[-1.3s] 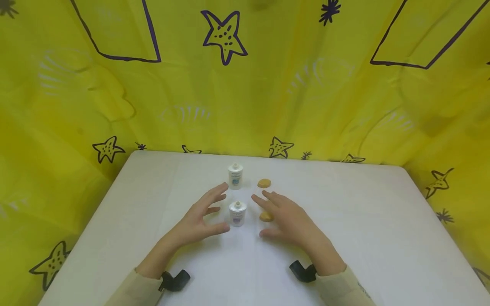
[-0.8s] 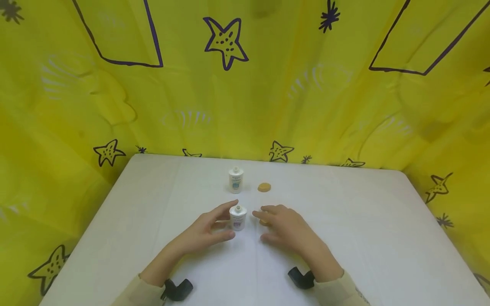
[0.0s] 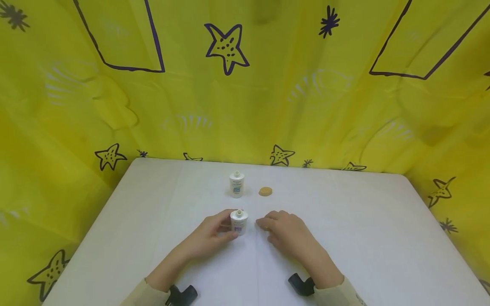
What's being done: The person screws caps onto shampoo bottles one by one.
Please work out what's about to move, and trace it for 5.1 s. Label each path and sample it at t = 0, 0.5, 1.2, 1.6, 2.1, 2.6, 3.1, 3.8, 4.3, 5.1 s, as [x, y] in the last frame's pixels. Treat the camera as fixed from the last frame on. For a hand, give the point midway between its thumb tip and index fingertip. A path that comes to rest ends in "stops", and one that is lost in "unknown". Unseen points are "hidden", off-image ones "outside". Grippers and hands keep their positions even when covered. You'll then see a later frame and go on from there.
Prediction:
gold bottle cap: [265, 224] [265, 224] [264, 212] [258, 215] [255, 218] stops
right hand: [267, 232] [265, 223] [265, 214] [260, 216] [257, 220] [260, 219] [257, 221] [257, 225] [257, 221] [259, 218]

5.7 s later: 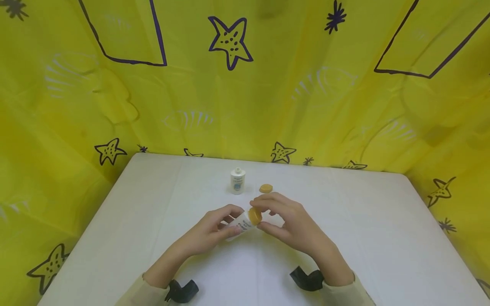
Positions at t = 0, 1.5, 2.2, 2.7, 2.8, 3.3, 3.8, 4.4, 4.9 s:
white shampoo bottle with purple label: [241, 224] [241, 225] [241, 225] [241, 225] [241, 225] [241, 226] [241, 237] [240, 233] [241, 230]
gold bottle cap: [255, 216] [254, 217] [254, 218] [254, 217] [254, 217] [254, 219] [255, 226] stops
right hand: [259, 217] [258, 220] [255, 222] [254, 220] [255, 219] [258, 222] [258, 233] stops

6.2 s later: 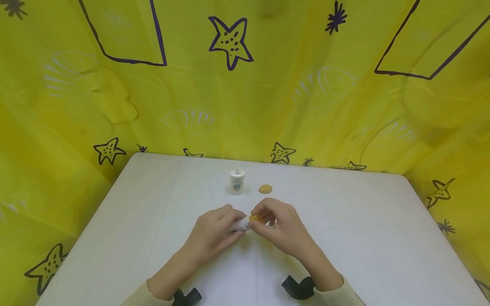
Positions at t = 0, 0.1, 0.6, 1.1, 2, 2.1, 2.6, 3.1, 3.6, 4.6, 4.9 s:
gold bottle cap: [256, 219] [256, 219] [245, 206] [240, 207] [241, 214] stops
gold bottle cap: [265, 189] [265, 189] [265, 189] [265, 189] [265, 189] [265, 189] [265, 189] [265, 189] [264, 189] [262, 179] [260, 178]
left hand: [248, 227] [247, 226] [245, 218] [243, 217] [243, 222] [243, 222] [232, 208] [228, 181] [240, 181] [240, 185] [240, 189]
right hand: [254, 221] [254, 220] [254, 210] [249, 218] [247, 220] [247, 220] [261, 208] [264, 188] [263, 189] [263, 180] [261, 180]

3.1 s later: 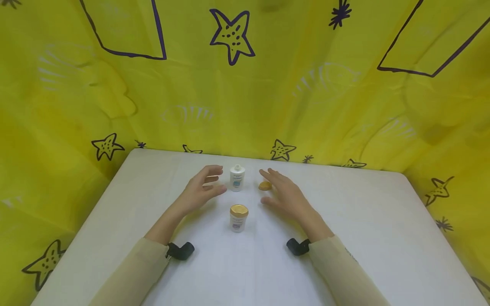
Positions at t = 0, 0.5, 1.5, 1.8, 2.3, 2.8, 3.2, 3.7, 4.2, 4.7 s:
white shampoo bottle with teal label: [237, 178] [237, 177] [236, 182] [235, 186] [239, 194] stops
gold bottle cap: [265, 185] [264, 186] [263, 176] [261, 176] [252, 188] [250, 188] [251, 187] [250, 187] [250, 189] [249, 185]
left hand: [228, 178] [240, 178] [240, 182] [240, 186] [244, 195] stops
right hand: [265, 186] [263, 186] [263, 178] [261, 177] [253, 189] stops

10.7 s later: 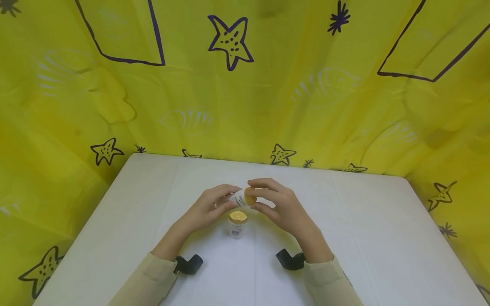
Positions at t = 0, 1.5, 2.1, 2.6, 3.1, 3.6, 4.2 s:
gold bottle cap: [250, 196] [250, 194] [248, 195] [249, 196] [249, 195] [251, 192] [239, 181]
left hand: [243, 200] [243, 198] [241, 199] [244, 201] [242, 200] [243, 198] [236, 191]

